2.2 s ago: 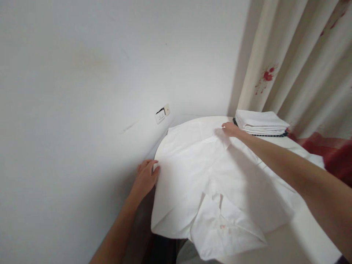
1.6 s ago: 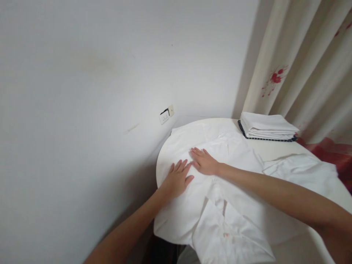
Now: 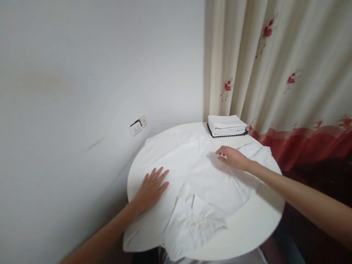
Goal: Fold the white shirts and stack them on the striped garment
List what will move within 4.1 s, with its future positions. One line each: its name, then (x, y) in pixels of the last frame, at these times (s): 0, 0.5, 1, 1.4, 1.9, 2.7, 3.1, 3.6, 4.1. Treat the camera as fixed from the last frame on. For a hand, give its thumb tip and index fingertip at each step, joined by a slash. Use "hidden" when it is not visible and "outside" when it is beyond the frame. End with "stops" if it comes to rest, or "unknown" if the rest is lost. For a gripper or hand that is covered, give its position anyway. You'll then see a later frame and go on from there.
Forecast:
white shirt: (190, 186) (190, 186) (192, 182) (197, 186) (187, 183) (186, 179) (188, 180) stops
left hand: (166, 183)/(167, 171) (212, 175)/(213, 171) (220, 167)/(221, 162) (177, 141)/(180, 134) (147, 150)/(148, 148) (150, 149)/(151, 147) (150, 147)/(149, 145) (156, 147)/(157, 145) (161, 148)/(159, 144)
right hand: (219, 157)/(216, 156) (253, 176)/(250, 178) (221, 180)/(214, 179) (252, 165)/(245, 163) (215, 151)/(213, 149) (215, 150)/(216, 153) (217, 150)/(217, 153) (215, 160)/(208, 157) (231, 167)/(229, 161)

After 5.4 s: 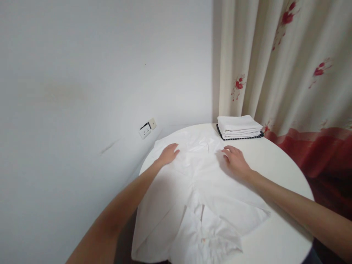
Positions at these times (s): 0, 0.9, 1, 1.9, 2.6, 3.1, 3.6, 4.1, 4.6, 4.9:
white shirt: (195, 186) (195, 186) (195, 186) (195, 186) (195, 186) (195, 186) (198, 180) (194, 178) (195, 180) (195, 182)
left hand: (178, 151)/(178, 146) (192, 186)/(194, 170) (200, 201)/(204, 182) (199, 201)/(203, 185) (186, 206)/(191, 189) outside/(191, 235) (177, 224)/(174, 238) (178, 231)/(176, 215) (146, 235)/(147, 242) (149, 232)/(148, 232)
right hand: (225, 157)/(221, 153) (217, 170)/(212, 158) (209, 181)/(204, 167) (222, 166)/(220, 155) (242, 195)/(230, 178) (245, 262)/(224, 234) (224, 208)/(234, 219) (231, 211)/(231, 204) (250, 201)/(252, 206) (246, 201)/(249, 201)

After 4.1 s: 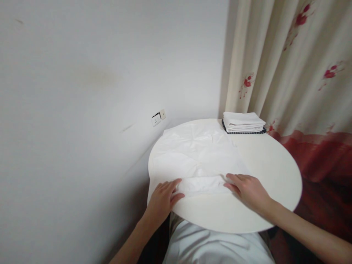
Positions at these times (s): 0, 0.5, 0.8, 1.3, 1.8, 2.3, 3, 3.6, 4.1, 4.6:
white shirt: (198, 159) (198, 160) (198, 160) (198, 160) (198, 160) (198, 160) (198, 160) (197, 161) (199, 169) (199, 171)
left hand: (182, 193)/(181, 183) (157, 193)/(157, 199) (159, 191)/(158, 192) (200, 198)/(202, 179) (185, 199)/(191, 182) (161, 205)/(172, 193) (152, 201)/(162, 193) (151, 200)/(160, 188) (142, 205)/(150, 200) (141, 187)/(140, 191)
right hand: (227, 184)/(228, 180) (244, 179)/(247, 184) (241, 178)/(244, 180) (210, 200)/(204, 178) (226, 196)/(221, 173) (249, 192)/(240, 174) (251, 190)/(237, 186) (263, 184)/(249, 181) (281, 194)/(265, 187) (274, 183)/(269, 184)

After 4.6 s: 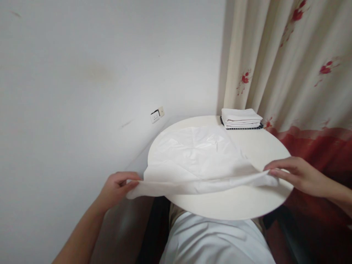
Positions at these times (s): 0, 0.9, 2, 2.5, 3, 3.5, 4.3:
white shirt: (196, 163) (195, 152) (197, 152) (195, 151) (195, 151) (196, 151) (206, 166)
left hand: (140, 180)/(140, 183) (166, 146)/(165, 150) (192, 146)/(192, 148) (201, 155)/(202, 145) (165, 157)/(165, 150) (155, 167)/(155, 162) (196, 155)/(198, 154)
right hand: (268, 173)/(264, 175) (223, 140)/(228, 144) (225, 141)/(227, 144) (199, 148)/(196, 142) (223, 145)/(224, 140) (234, 157)/(235, 158) (214, 155)/(214, 157)

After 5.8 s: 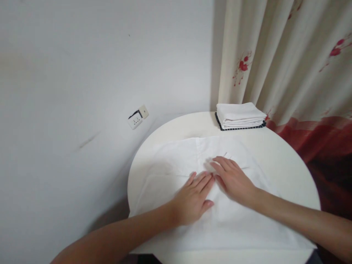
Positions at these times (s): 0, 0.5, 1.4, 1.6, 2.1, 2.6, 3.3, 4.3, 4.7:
white shirt: (207, 195) (207, 195) (207, 195) (207, 195) (206, 201) (204, 208) (200, 178) (203, 181) (203, 181)
left hand: (211, 201)/(216, 181) (167, 189)/(167, 171) (161, 222)/(167, 200) (149, 249)/(154, 217) (126, 245)/(141, 229) (108, 211)/(111, 208) (154, 160)/(153, 162) (207, 185)/(206, 169) (156, 184)/(156, 172)
right hand: (217, 176)/(210, 167) (237, 184)/(233, 165) (264, 220)/(255, 192) (285, 233)/(271, 204) (302, 240)/(283, 230) (307, 176)/(299, 170) (244, 149)/(243, 152) (210, 186)/(208, 170) (245, 174)/(246, 161)

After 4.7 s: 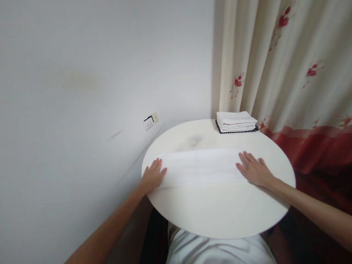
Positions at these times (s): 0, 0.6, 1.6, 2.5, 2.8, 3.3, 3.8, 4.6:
left hand: (164, 171)/(164, 162) (201, 158)/(201, 151) (166, 155)/(166, 154) (201, 149)/(201, 150) (200, 150)/(200, 150) (196, 148)/(199, 150) (194, 148)/(196, 150) (210, 158)/(212, 151)
right hand: (237, 164)/(239, 156) (201, 159)/(201, 151) (232, 148)/(232, 147) (228, 147)/(228, 147) (218, 154)/(218, 148) (215, 154)/(212, 148) (228, 145)/(228, 147) (224, 149)/(222, 143)

